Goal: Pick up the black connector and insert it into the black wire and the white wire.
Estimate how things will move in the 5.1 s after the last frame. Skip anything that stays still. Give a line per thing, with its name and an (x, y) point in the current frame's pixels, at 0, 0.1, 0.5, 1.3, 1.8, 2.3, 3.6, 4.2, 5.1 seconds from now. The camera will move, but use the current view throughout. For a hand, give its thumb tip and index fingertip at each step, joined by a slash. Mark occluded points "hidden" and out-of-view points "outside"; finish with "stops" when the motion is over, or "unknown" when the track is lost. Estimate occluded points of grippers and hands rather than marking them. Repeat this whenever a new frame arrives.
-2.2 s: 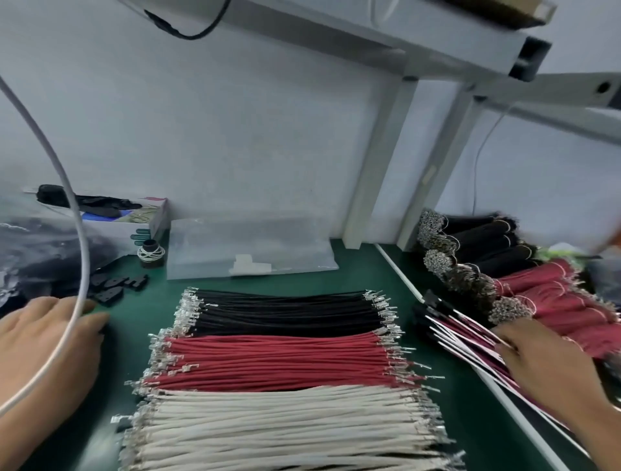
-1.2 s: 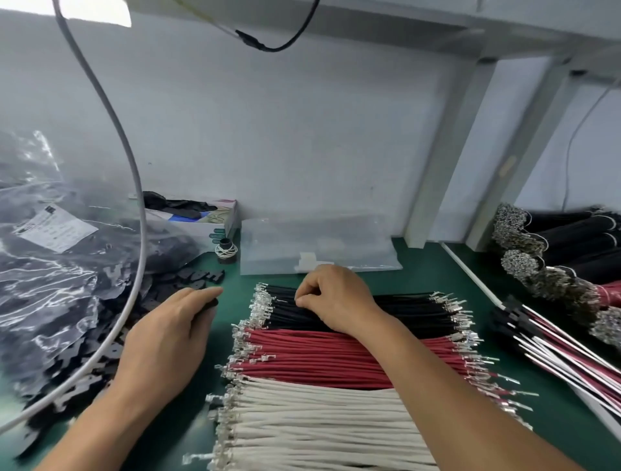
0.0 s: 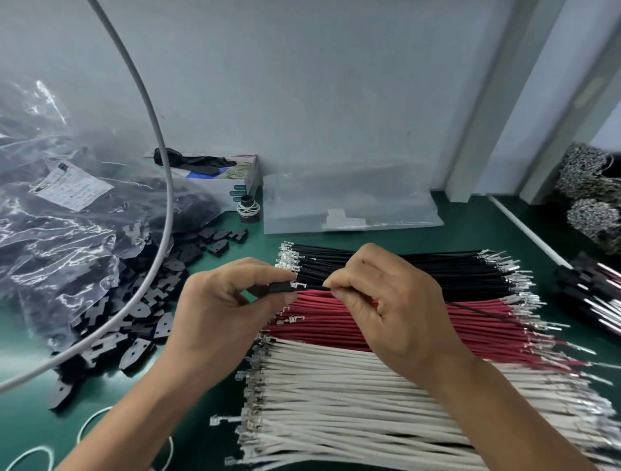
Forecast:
black plastic connector: (274, 288) (278, 292) (287, 299) (291, 308) (289, 300) (289, 303) (265, 268) (278, 273) (284, 286)
black wire with metal terminals: (448, 303) (456, 301) (471, 307) (451, 315) (440, 313) (437, 312) (433, 299) (445, 304) (453, 313)
red wire with metal terminals: hidden hidden hidden hidden hidden hidden (439, 327) (449, 322) (457, 327)
left hand: (293, 296)/(296, 274) (297, 303)/(303, 285) (302, 312)/(311, 298) (304, 317)/(314, 302) (302, 309)/(308, 297) (304, 314)/(312, 299) (278, 281)/(279, 254) (278, 288)/(288, 267) (280, 298)/(294, 282)
right hand: (336, 279)/(331, 282) (339, 280)/(334, 282) (352, 290)/(343, 292) (335, 299)/(328, 304) (329, 292)/(330, 300) (329, 294)/(328, 302) (325, 311)/(331, 318) (339, 280)/(325, 277) (334, 283)/(328, 280)

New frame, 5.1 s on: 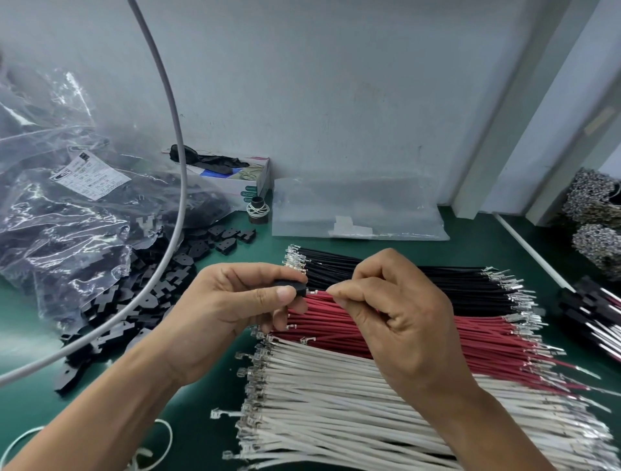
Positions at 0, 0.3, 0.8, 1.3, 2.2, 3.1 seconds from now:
black plastic connector: (291, 287) (299, 284) (299, 298) (291, 290) (287, 289) (291, 303)
black wire with metal terminals: (456, 325) (444, 316) (465, 320) (426, 313) hidden hidden
red wire with metal terminals: (460, 340) (447, 336) (467, 332) (426, 320) (339, 298) (465, 330)
white wire with metal terminals: hidden hidden hidden hidden (495, 358) (472, 351)
left hand: (287, 298)/(301, 284) (300, 301)/(308, 275) (306, 313)/(312, 294) (303, 302)/(303, 284) (294, 305)/(298, 281) (307, 316)/(310, 295)
right hand: (341, 288)/(335, 285) (333, 291)/(327, 288) (333, 297)/(336, 302) (299, 377)/(310, 359) (353, 304)/(349, 302) (344, 310)/(342, 316)

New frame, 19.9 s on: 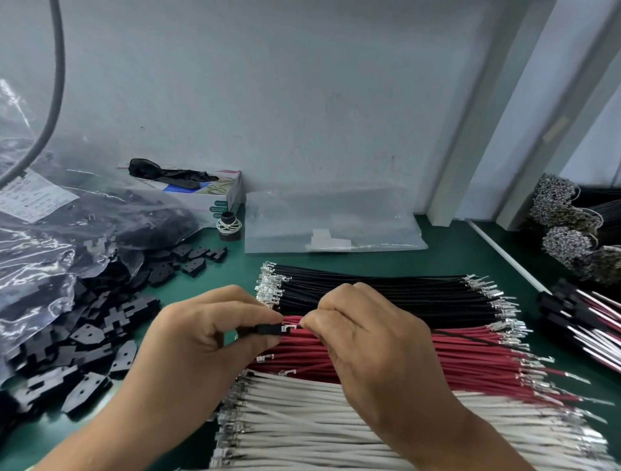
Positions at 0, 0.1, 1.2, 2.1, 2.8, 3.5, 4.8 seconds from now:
black plastic connector: (262, 330) (261, 330) (258, 308) (271, 312) (273, 316) (272, 320) (278, 323)
black wire with metal terminals: (437, 332) (435, 333) (434, 330) (447, 332) (448, 338) (442, 336) (465, 343)
red wire with metal terminals: hidden hidden (457, 377) (454, 361) (451, 363) (444, 360) (467, 356)
left hand: (278, 345)/(288, 328) (278, 346)/(288, 328) (267, 321)/(265, 292) (260, 321)/(267, 312) (267, 324)/(269, 314) (269, 329)/(272, 315) (284, 342)/(292, 326)
right hand: (324, 316)/(315, 319) (320, 319)/(313, 320) (317, 365)/(330, 369) (322, 312)/(316, 315) (320, 318)/(315, 325) (318, 312)/(313, 324) (320, 312)/(326, 317)

